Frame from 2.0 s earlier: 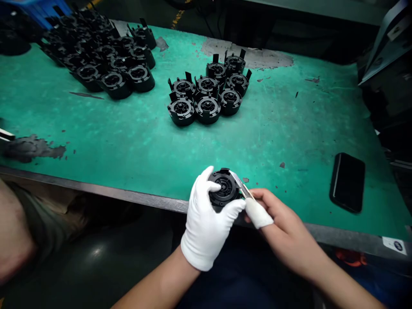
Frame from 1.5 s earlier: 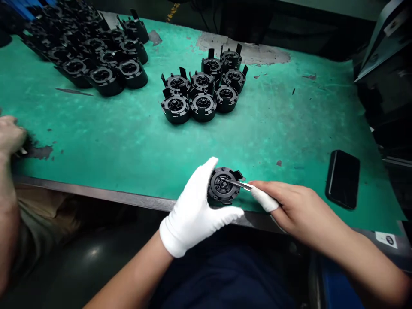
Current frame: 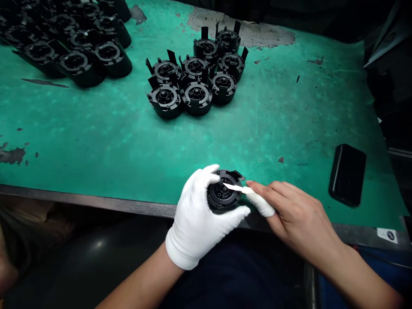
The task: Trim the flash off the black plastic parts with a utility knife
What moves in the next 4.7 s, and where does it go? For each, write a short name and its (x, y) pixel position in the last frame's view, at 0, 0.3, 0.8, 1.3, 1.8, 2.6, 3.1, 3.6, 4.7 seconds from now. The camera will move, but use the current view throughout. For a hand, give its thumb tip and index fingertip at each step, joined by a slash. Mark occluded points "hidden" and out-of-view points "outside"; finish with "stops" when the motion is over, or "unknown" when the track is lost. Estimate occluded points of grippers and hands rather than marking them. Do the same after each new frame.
round black plastic part: (224, 191) (226, 189) (228, 190) (222, 189) (223, 186) (229, 194) (230, 194) (226, 188) (219, 183)
slim metal utility knife: (241, 189) (243, 180) (251, 194) (251, 193) (247, 186) (251, 204) (245, 204) (259, 204) (245, 180)
left hand: (241, 207)/(221, 180) (244, 203)/(222, 182) (248, 202)/(225, 184) (230, 210)/(228, 165) (229, 209)/(234, 166) (249, 217)/(226, 172) (248, 216)/(228, 173) (223, 199)/(221, 159) (239, 200)/(217, 163)
right hand: (261, 202)/(249, 185) (259, 191)/(248, 176) (271, 209)/(259, 193) (273, 201)/(256, 190) (272, 191)/(253, 181) (276, 225)/(250, 207) (270, 221)/(247, 204) (294, 219)/(263, 207) (265, 189)/(250, 177)

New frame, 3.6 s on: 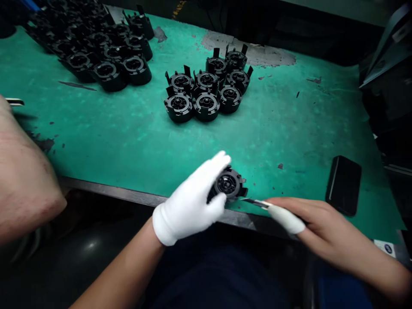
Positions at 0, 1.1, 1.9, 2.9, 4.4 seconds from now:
slim metal utility knife: (257, 203) (245, 182) (240, 176) (244, 199) (231, 216)
left hand: (224, 195)/(225, 159) (239, 198)/(220, 163) (247, 190)/(226, 167) (237, 212)/(225, 163) (231, 199)/(215, 167)
right hand: (289, 219)/(260, 206) (263, 190)/(250, 179) (260, 188)/(249, 175) (273, 214)/(245, 197) (236, 227)/(226, 236)

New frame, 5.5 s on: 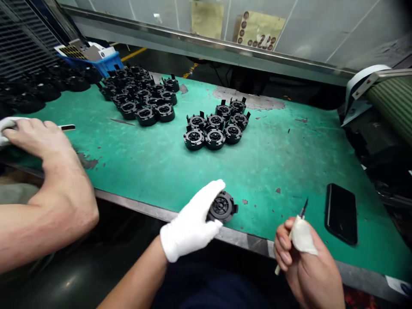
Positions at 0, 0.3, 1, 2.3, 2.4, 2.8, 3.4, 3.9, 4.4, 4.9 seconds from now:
round black plastic part: (221, 207) (216, 197) (217, 195) (223, 234) (224, 233) (224, 232) (234, 244) (221, 240) (218, 236) (217, 236)
slim metal utility knife: (299, 219) (249, 208) (237, 194) (231, 240) (233, 239) (231, 244) (255, 257) (245, 246) (231, 243) (230, 242)
left hand: (217, 216)/(222, 185) (220, 212)/(207, 174) (230, 205)/(213, 177) (223, 242)/(220, 221) (224, 242)/(220, 221) (225, 247)/(221, 222) (230, 264)/(225, 225) (224, 249)/(223, 219) (221, 245)/(226, 228) (221, 243)/(224, 232)
right hand: (294, 222)/(284, 225) (261, 218)/(248, 208) (253, 197)/(240, 191) (242, 249)/(227, 259) (239, 246)/(228, 262) (236, 244)/(239, 269) (240, 255)/(233, 234) (247, 252)/(228, 248) (235, 249)/(220, 243) (235, 244)/(222, 255)

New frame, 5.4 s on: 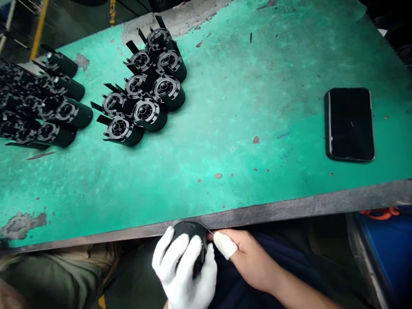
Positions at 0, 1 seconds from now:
left hand: (203, 242)/(200, 244) (207, 248)/(210, 259)

